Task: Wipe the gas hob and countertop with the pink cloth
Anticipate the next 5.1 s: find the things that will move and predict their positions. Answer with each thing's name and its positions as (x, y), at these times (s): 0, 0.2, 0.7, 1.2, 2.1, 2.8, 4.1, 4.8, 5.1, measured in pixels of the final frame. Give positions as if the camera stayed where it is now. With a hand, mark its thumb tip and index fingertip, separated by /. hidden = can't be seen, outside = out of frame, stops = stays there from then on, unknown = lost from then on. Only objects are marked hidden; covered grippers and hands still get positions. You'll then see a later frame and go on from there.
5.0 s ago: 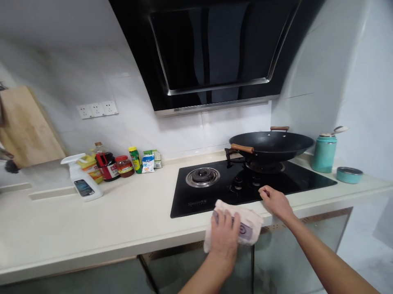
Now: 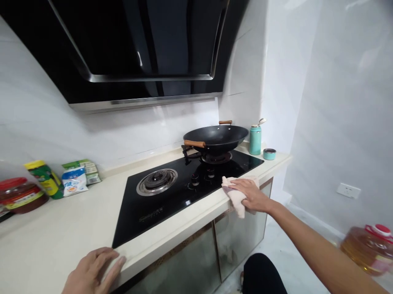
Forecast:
pink cloth: (236, 194) (245, 188) (233, 175) (210, 193) hidden (137, 241) (206, 191) (182, 190) (155, 213)
right hand: (245, 201)/(229, 187) (247, 182)/(237, 174) (224, 172)/(223, 168) (199, 195)/(196, 191) unknown

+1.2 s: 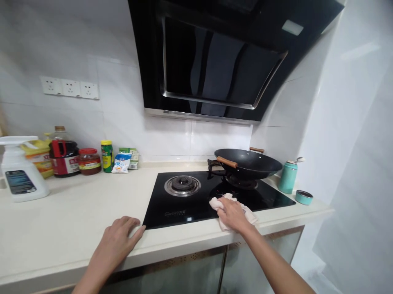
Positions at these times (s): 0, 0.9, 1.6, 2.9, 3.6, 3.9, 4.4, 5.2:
pink cloth: (232, 212) hidden (163, 228) (227, 209) (204, 199) (179, 210) (179, 220) (270, 206)
left hand: (142, 227)/(139, 228) (139, 225)/(137, 230) (139, 226)/(138, 229) (139, 226)/(138, 228) (139, 227)/(137, 230) (140, 223)/(137, 221) (131, 221)/(130, 224) (141, 223)/(137, 229)

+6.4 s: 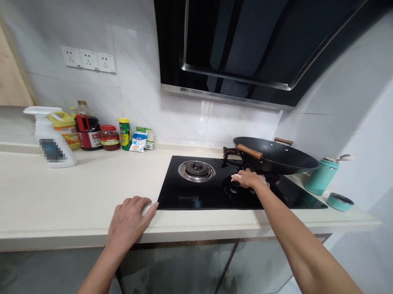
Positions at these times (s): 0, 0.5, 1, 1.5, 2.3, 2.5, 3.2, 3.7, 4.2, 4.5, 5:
pink cloth: (253, 180) (217, 180) (178, 203) (180, 197) (173, 164) (173, 161) (153, 206) (170, 164) (130, 169) (123, 195) (147, 185)
left hand: (155, 205)/(150, 207) (154, 204)/(150, 207) (161, 197)/(161, 188) (193, 196)/(191, 186) (183, 161)/(180, 157) (180, 158)/(178, 156) (164, 206)/(167, 192) (178, 162)/(177, 158) (140, 167)/(142, 166) (134, 194)/(136, 182) (159, 184)/(160, 175)
right hand: (232, 175)/(238, 176) (196, 188)/(200, 188) (194, 186)/(194, 190) (205, 175)/(204, 181) (176, 217)/(171, 202) (177, 217)/(172, 201) (180, 215)/(173, 206) (177, 217)/(173, 204) (181, 215)/(173, 204) (181, 213)/(174, 204) (181, 212)/(173, 203)

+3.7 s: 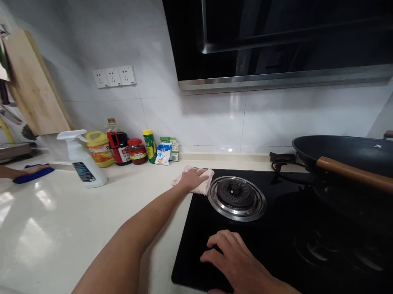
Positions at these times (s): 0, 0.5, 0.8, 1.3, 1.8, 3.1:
pink cloth: (197, 180) (152, 188) (137, 232) (169, 214) (173, 180) (177, 185)
left hand: (207, 177)/(206, 170) (163, 186)/(166, 183) (151, 231)/(155, 211) (183, 213)/(185, 198) (183, 177)/(182, 171) (188, 181)/(183, 174)

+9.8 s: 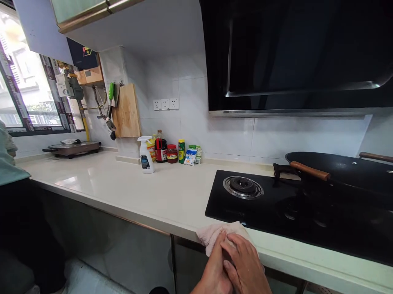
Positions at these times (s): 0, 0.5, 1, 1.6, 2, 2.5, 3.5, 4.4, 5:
pink cloth: (225, 238) (220, 242) (201, 232) (299, 261) (207, 230) (282, 251) (272, 248) outside (382, 260)
right hand: (225, 258)/(221, 241) (214, 236)/(210, 221) (200, 232)/(197, 219) (280, 265)/(289, 242) (202, 227)/(201, 216) (283, 257)/(284, 241) (275, 265)/(270, 237) outside (368, 244)/(373, 233)

